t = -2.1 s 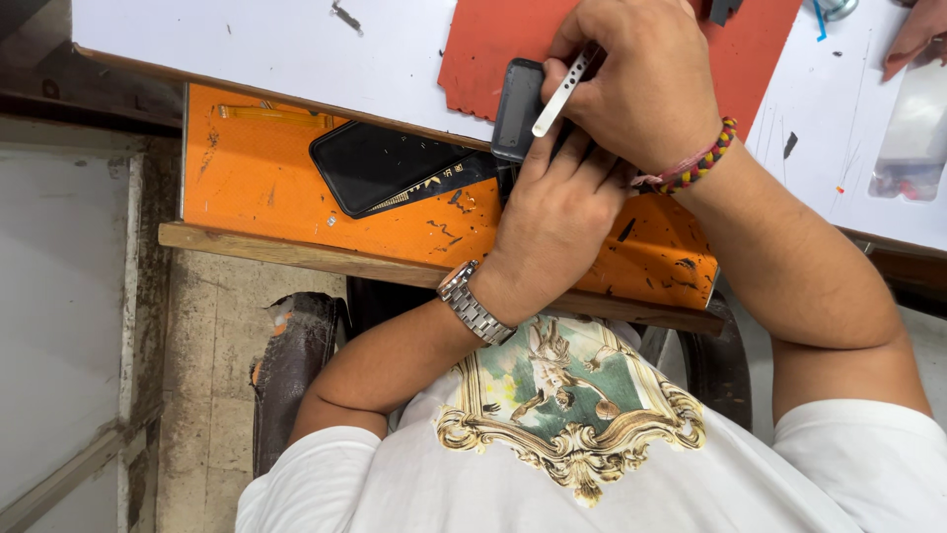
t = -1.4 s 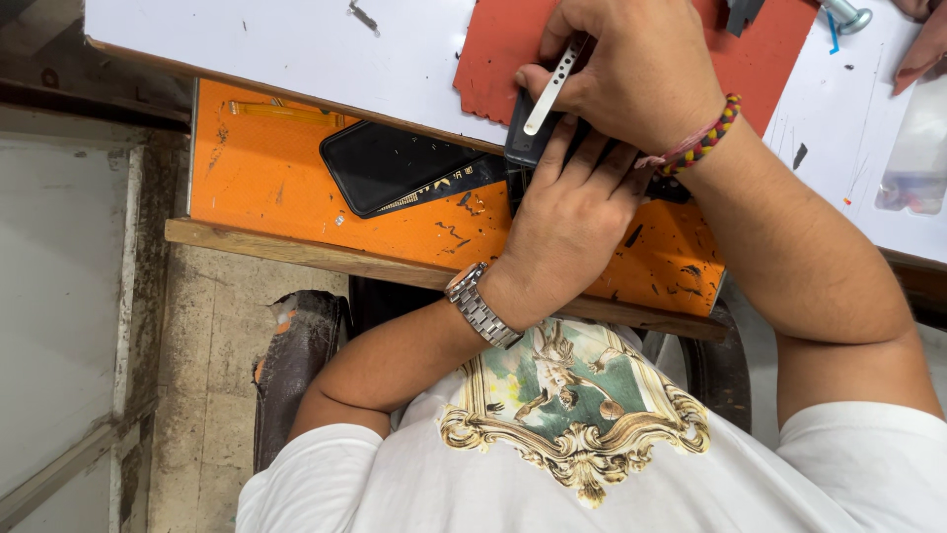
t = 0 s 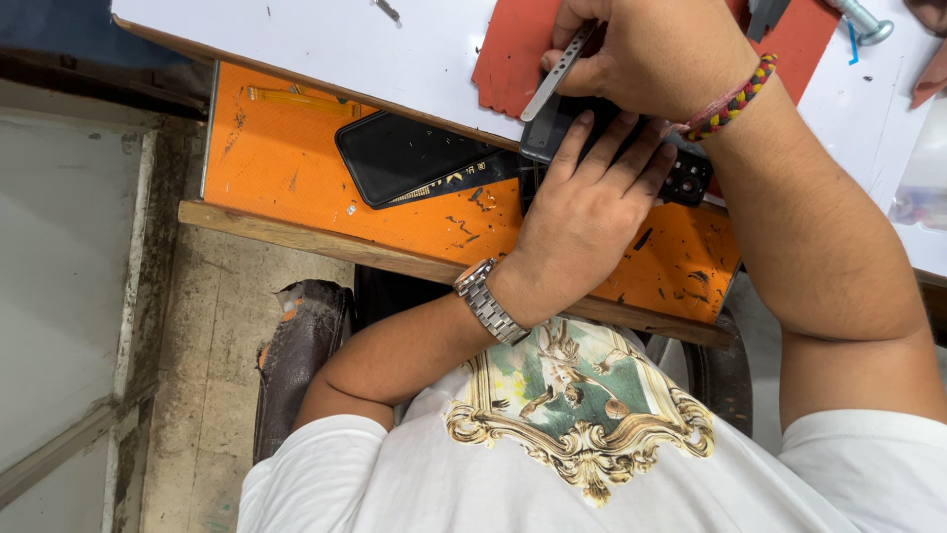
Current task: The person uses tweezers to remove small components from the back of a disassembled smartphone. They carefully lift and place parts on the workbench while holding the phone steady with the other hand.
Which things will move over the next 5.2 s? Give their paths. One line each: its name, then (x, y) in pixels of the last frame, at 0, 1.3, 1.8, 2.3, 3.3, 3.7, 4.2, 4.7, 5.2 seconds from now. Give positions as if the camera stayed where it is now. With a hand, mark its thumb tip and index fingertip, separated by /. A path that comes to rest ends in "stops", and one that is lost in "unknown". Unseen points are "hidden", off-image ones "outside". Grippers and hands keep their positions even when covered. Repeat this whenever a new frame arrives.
metal tweezers: (559, 70) (557, 75) (634, 24) (656, 62) (647, 78) (649, 69) (650, 70) (644, 80) (643, 80)
right hand: (551, 64)/(575, 49) (540, 67)/(572, 51) (638, 8)/(616, 27) (597, 73)/(615, 69) (586, 83)/(612, 83) (590, 77)/(614, 78) (591, 83)/(614, 79) (588, 78)/(616, 84) (589, 88)/(612, 88)

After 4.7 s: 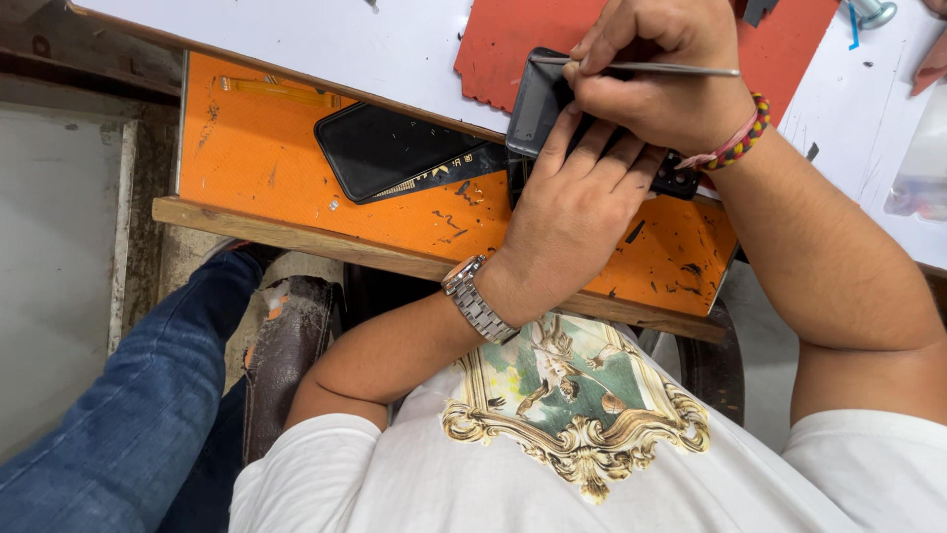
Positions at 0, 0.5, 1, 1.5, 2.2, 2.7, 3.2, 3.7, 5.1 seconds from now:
metal tweezers: (636, 67) (635, 67) (636, 65) (665, 41) (642, 48) (641, 49) (626, 75) (641, 82) (634, 97)
dark gray phone back cover: (605, 124) (605, 125) (604, 126) (604, 125) (602, 130) (596, 126) (596, 130) (619, 112) (624, 106)
left hand: (636, 186)/(656, 136) (639, 186)/(658, 135) (640, 191)/(658, 136) (646, 200)/(658, 141) (532, 70)/(508, 78) (471, 20)/(463, 23) (513, 173)/(496, 122) (524, 134)/(516, 110) (532, 130)/(527, 107)
right hand: (579, 64)/(607, 71) (580, 75)/(603, 75) (575, 72)/(600, 73) (591, 56)/(615, 54) (577, 62)/(595, 60) (574, 63)/(592, 60) (561, 98)/(588, 94) (577, 83)/(609, 88) (571, 103)/(600, 97)

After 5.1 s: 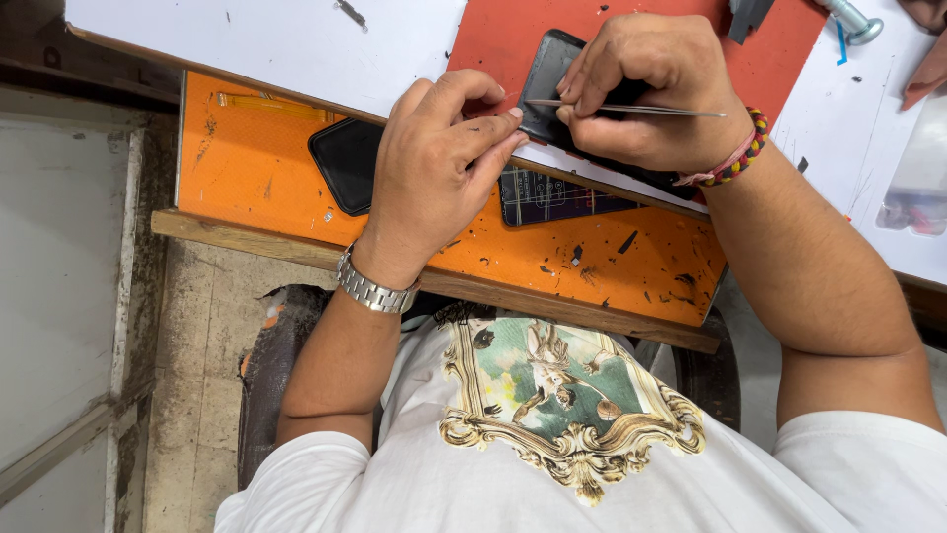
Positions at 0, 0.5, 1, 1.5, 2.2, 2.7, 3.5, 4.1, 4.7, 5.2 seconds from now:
metal tweezers: (626, 108) (623, 107) (623, 100) (624, 99) (622, 100) (621, 101) (644, 51) (644, 55) (645, 57) (628, 73)
left hand: (525, 140)/(520, 118) (525, 140)/(520, 117) (524, 139)/(519, 117) (522, 138)/(517, 116) (523, 139)/(517, 117) (523, 138)/(517, 116) (515, 132)/(519, 92) (517, 136)/(520, 83) (516, 133)/(513, 97) (522, 135)/(522, 99)
right hand: (563, 114)/(591, 109) (563, 107)/(592, 104) (561, 105)/(593, 105) (559, 108)/(592, 106) (560, 110)/(592, 108) (563, 109)/(589, 105) (580, 47)/(611, 56) (578, 50)/(610, 58) (579, 51)/(612, 59) (571, 72)/(597, 78)

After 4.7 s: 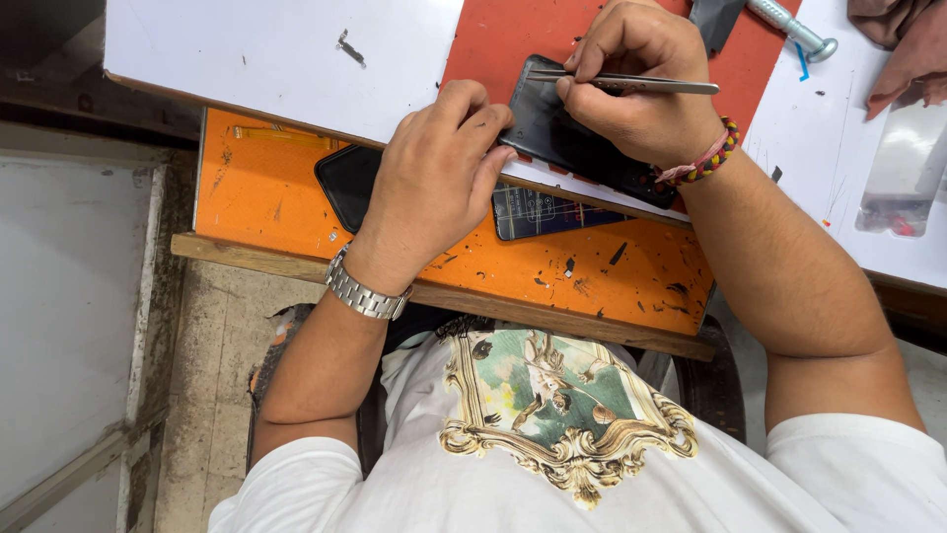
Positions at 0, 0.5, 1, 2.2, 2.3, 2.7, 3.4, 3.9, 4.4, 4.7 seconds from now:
metal tweezers: (626, 81) (611, 96) (610, 98) (834, 40) (814, 82) (750, 220) (699, 206) (693, 211) (776, 281) (777, 310)
dark gray phone back cover: (595, 133) (594, 133) (595, 132) (603, 127) (601, 128) (592, 125) (594, 130) (593, 131) (575, 102) (596, 79)
left hand: (509, 155)/(504, 122) (514, 156)/(513, 124) (516, 156)/(507, 139) (515, 153)/(501, 147) (514, 153)/(501, 147) (507, 141)/(494, 137) (547, 180)/(532, 125) (539, 174)/(519, 139) (523, 147)/(494, 133) (506, 79)/(493, 84)
right hand: (564, 79)/(596, 84) (558, 98)/(582, 102) (556, 103)/(587, 107) (651, 30)/(658, 32) unknown

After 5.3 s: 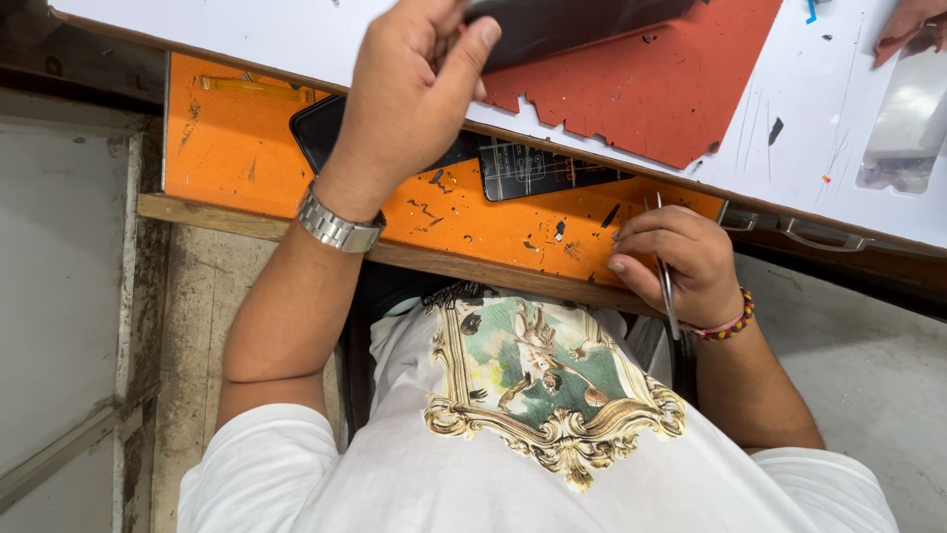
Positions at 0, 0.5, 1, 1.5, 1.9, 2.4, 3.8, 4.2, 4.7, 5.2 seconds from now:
metal tweezers: (664, 269) (784, 270) (751, 139) (726, 123) (725, 116) (736, 140) (680, 173) (685, 175) (701, 178) (743, 189)
dark gray phone back cover: (580, 22) (560, 82) (558, 86) (562, 88) (563, 82) (569, 77) (571, 87) stops
left hand: (492, 24)/(504, 17) (485, 136)/(490, 108) (597, 198)/(614, 100) (586, 186)/(613, 102) (587, 162)/(612, 94) (593, 147)/(615, 87) (504, 141)/(499, 135) (423, 124)/(443, 95) (534, 169)/(515, 62) (547, 169)/(532, 74)
right hand: (613, 259)/(625, 253) (785, 255)/(709, 250) (701, 103)/(729, 107) (679, 88)/(700, 104) (678, 85)/(695, 96) (703, 102)/(711, 107) (624, 152)/(638, 128) (624, 152)/(649, 124) (636, 139)/(661, 117) (699, 128)/(684, 114)

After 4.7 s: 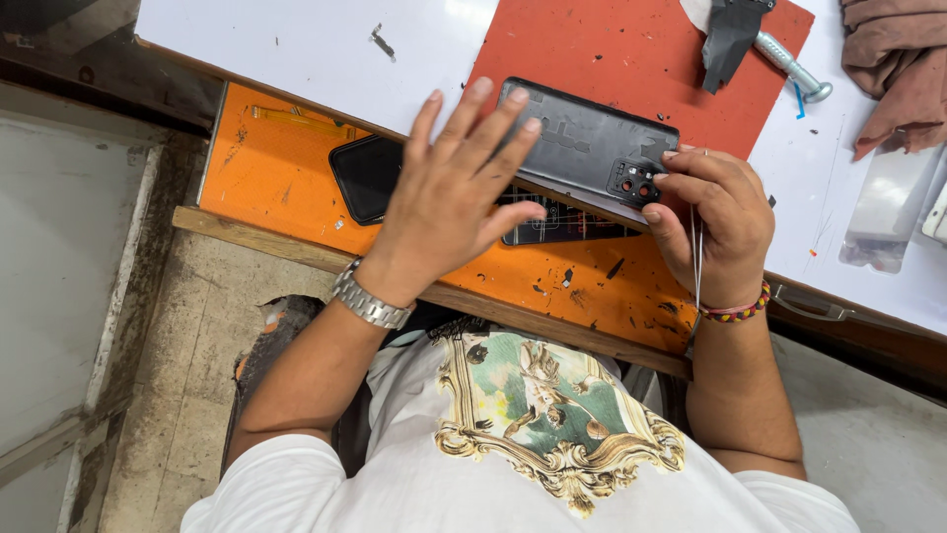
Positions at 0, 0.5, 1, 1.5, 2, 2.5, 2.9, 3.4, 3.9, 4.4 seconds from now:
metal tweezers: (698, 241) (738, 255) (739, 196) (718, 193) (729, 199) (748, 225) (744, 247) (729, 254) (683, 251) (696, 254)
dark gray phone back cover: (586, 144) (580, 145) (580, 149) (578, 148) (577, 144) (573, 149) (570, 149) (569, 150) (565, 150) (581, 149)
left hand: (544, 217)/(537, 121) (555, 219)/(550, 133) (555, 220)/(550, 132) (554, 218)/(550, 131) (551, 213)/(548, 128) (548, 216)/(544, 132) (547, 218)/(542, 134) (546, 217)/(540, 135) (551, 220)/(537, 136) (562, 203)/(553, 129)
right hand: (641, 200)/(664, 183) (701, 197)/(686, 182) (694, 169)/(716, 176) (678, 167)/(697, 175) (689, 166)/(707, 178) (699, 189)/(719, 208) (687, 215)/(712, 232) (680, 218)/(703, 233) (654, 198)/(666, 191) (649, 220)/(666, 201)

